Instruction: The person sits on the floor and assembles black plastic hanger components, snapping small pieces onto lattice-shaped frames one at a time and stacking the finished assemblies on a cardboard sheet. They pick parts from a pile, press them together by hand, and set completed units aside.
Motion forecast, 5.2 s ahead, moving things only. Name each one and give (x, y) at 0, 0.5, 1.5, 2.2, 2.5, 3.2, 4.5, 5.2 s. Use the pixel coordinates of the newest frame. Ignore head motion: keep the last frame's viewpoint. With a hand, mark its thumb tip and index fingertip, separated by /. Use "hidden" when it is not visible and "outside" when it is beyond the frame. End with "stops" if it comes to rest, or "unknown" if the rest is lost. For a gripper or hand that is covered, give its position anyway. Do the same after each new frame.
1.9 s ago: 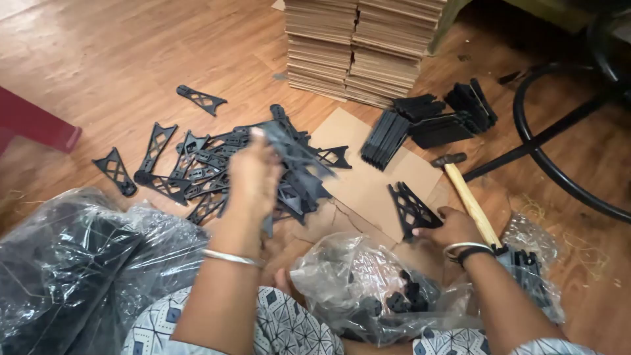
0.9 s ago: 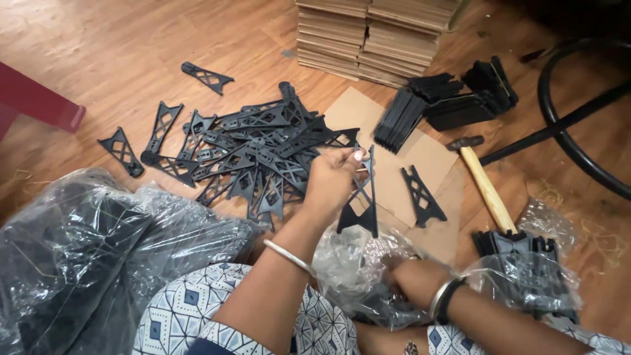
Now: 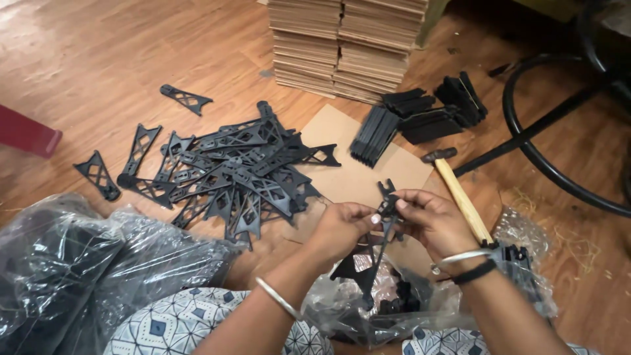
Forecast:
black lattice frame: (371, 254) (367, 256) (370, 255) (292, 178) (278, 155) hidden hidden hidden
black lattice frame: (387, 187) (387, 187) (387, 187) (394, 207) (399, 204) (330, 213) (354, 246) (353, 250)
small round black plastic piece: (388, 205) (385, 210) (381, 214) (268, 138) hidden hidden hidden hidden
left hand: (378, 218)/(383, 221) (377, 212)/(381, 217) (368, 218)/(366, 218) (265, 149)/(251, 150) (325, 175)/(310, 174) (329, 167)/(337, 177) (355, 191)/(371, 209) (366, 214)/(365, 215)
right hand: (404, 202)/(395, 198) (396, 209)/(387, 201) (387, 216)/(389, 211) (390, 231)/(417, 228) (393, 230)/(421, 227) (373, 298)/(372, 285) (382, 199)/(376, 193) (380, 207)/(370, 199)

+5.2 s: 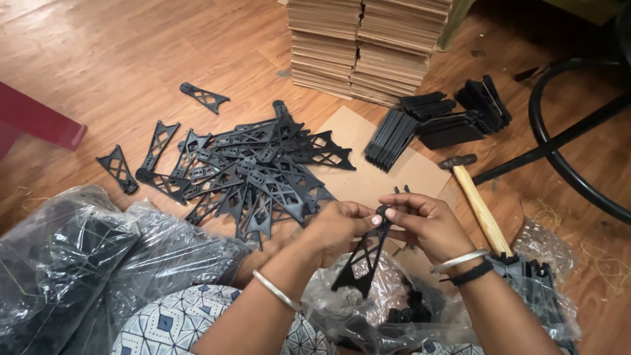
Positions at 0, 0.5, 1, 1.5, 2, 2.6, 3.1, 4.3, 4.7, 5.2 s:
black lattice frame: (364, 256) (369, 252) (372, 242) (337, 213) (286, 164) stops
black lattice frame: (402, 191) (402, 191) (402, 191) (410, 212) (359, 203) (366, 220) (370, 244) (378, 247) (379, 239) (381, 215)
small round black plastic piece: (383, 212) (386, 207) (380, 203) (320, 172) hidden hidden hidden hidden hidden hidden
small round black plastic piece: hidden hidden hidden hidden hidden hidden (414, 194) (397, 200) (395, 199) (389, 195)
left hand: (378, 219)/(378, 221) (380, 214)/(375, 215) (377, 213)/(373, 211) (319, 179)/(321, 190) (358, 183)/(364, 181) (366, 193)/(375, 190) (383, 219)/(388, 215) (386, 202)/(389, 210) (393, 206)/(391, 206) (376, 202)/(376, 198)
right hand: (393, 214)/(384, 205) (393, 209)/(391, 205) (383, 216)/(384, 214) (395, 235)/(420, 225) (359, 261)/(380, 248) (398, 239)/(407, 238) (422, 190)/(414, 183) (403, 204)/(397, 195) (399, 202)/(395, 195) (395, 206)/(390, 205)

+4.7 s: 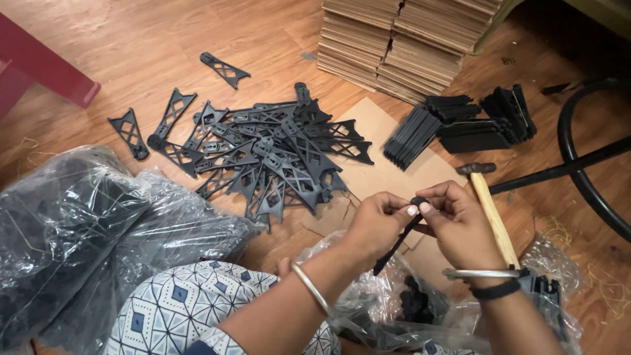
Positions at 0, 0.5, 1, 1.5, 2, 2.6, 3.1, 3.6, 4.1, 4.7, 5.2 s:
pile of black lattice frames: (261, 154) (261, 154) (261, 154) (255, 145) (208, 119) (225, 131) (215, 131) stops
black lattice frame: (397, 242) (402, 217) (388, 202) hidden hidden hidden hidden hidden hidden hidden hidden
bundle of black lattice frames: (473, 136) (473, 136) (473, 136) (473, 136) (473, 136) (473, 136) (473, 136) (478, 143) (410, 226) (402, 235) (396, 224)
bundle of black lattice frames: (411, 137) (411, 137) (411, 137) (411, 137) (411, 137) (411, 137) (411, 137) (424, 123) (474, 150) stops
small round black plastic piece: (418, 202) (412, 198) (396, 191) hidden hidden hidden hidden hidden hidden hidden hidden
left hand: (416, 209)/(412, 209) (399, 203)/(399, 199) (403, 193)/(357, 166) (358, 119)/(321, 120) (356, 116)/(331, 118) (387, 133)/(385, 147) (373, 141)/(346, 134) (324, 123)/(314, 125) (393, 197)/(393, 185) (401, 235)/(397, 232) (395, 210)/(386, 203)
right hand: (423, 206)/(419, 198) (416, 210)/(410, 208) (407, 196)/(399, 197) (326, 163)/(348, 163) (235, 105)/(265, 101) (273, 121)/(298, 112) (321, 179)/(340, 154) (395, 147)/(435, 145) (424, 217)/(418, 220) (435, 234)/(426, 233) (417, 216)/(418, 199)

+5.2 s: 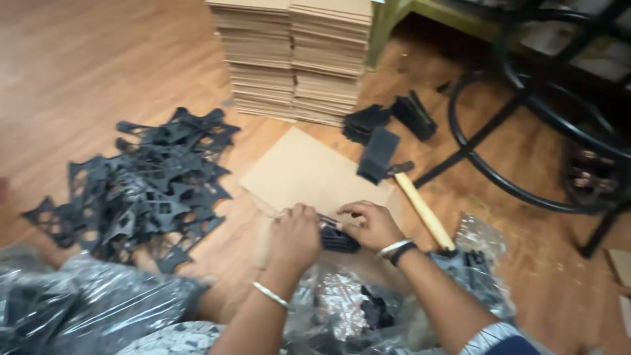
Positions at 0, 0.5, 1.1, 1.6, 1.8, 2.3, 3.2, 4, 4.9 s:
bundle of black lattice frames: (333, 235) (322, 232) (321, 241) (340, 234) (344, 232) (342, 230) (337, 214) (339, 219) (297, 184)
thin yellow rubber band: hidden hidden hidden (352, 217) (373, 213) (373, 209) (374, 202) (365, 236) hidden
left hand: (319, 224)/(311, 219) (314, 219)/(301, 210) (322, 251)/(314, 235) (322, 251)/(321, 233) (324, 249)/(323, 233) (339, 253)/(326, 229) (338, 242)/(320, 211) (350, 221)/(334, 209) (293, 177)/(293, 165)
right hand: (339, 224)/(338, 209) (326, 228)/(331, 223) (332, 228)/(330, 227) (366, 209)/(365, 202) (369, 213)/(368, 207) (361, 220)/(355, 222) (370, 196)/(371, 196) (368, 189)/(359, 197) (485, 178)/(490, 176)

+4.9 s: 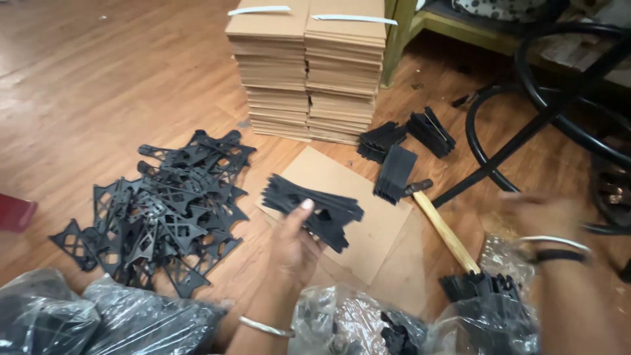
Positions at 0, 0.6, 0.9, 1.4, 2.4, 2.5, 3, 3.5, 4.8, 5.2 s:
bundle of black lattice frames: (314, 210) (358, 259) (358, 251) (363, 279) (358, 264) stops
black lattice frame: hidden hidden hidden (351, 246) (340, 301) (346, 299) (336, 306) (348, 286) hidden hidden
black lattice frame: hidden hidden hidden hidden hidden hidden hidden hidden (379, 245) (314, 270)
small round black plastic piece: hidden hidden hidden hidden (366, 251) (362, 255) (355, 265) (355, 269) hidden hidden
left hand: (309, 204)/(310, 191) (382, 257)/(379, 256) (378, 254)/(384, 264) (354, 243)/(344, 238) (331, 240)/(362, 271) (340, 243)/(366, 274) (352, 277)/(354, 271) (351, 276)/(348, 276) (171, 204)/(190, 219) (316, 236)/(320, 220)
right hand: (504, 200)/(509, 198) (360, 286)/(366, 242) (362, 262)/(374, 237) (363, 285)/(367, 229) (377, 254)/(372, 233) (371, 259)/(364, 242) (364, 268)/(355, 258) (361, 269)/(363, 263) (379, 268)/(403, 258) (326, 315)/(336, 286)

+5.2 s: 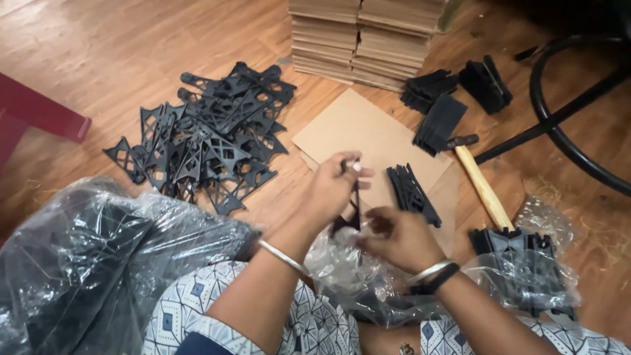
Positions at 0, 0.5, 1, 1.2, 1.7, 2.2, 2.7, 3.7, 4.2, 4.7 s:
black lattice frame: (349, 202) (335, 230) (344, 225) (351, 234) (352, 235) (350, 237) (360, 235) (203, 108) hidden hidden
black lattice frame: hidden hidden hidden hidden hidden hidden hidden (409, 191) (315, 157) (345, 193)
small round black plastic piece: hidden hidden (402, 185) (388, 185) (373, 194) (375, 192) (379, 189) hidden hidden hidden
left hand: (356, 169)/(360, 155) (353, 202)/(352, 198) (361, 204)/(370, 194) (369, 213)/(379, 201) (375, 211)/(371, 213) (370, 202)/(366, 198) (377, 198)/(374, 198) (232, 127)/(243, 148) (307, 140)/(307, 127) (350, 171)/(357, 162)
right hand: (359, 243)/(370, 220) (364, 280)/(358, 271) (397, 195)/(400, 187) (397, 181)/(393, 175) (383, 189)/(378, 190) (383, 191)/(379, 189) (386, 190)/(385, 188) (403, 216)/(429, 204) (363, 266)/(359, 258) (356, 254)/(362, 246)

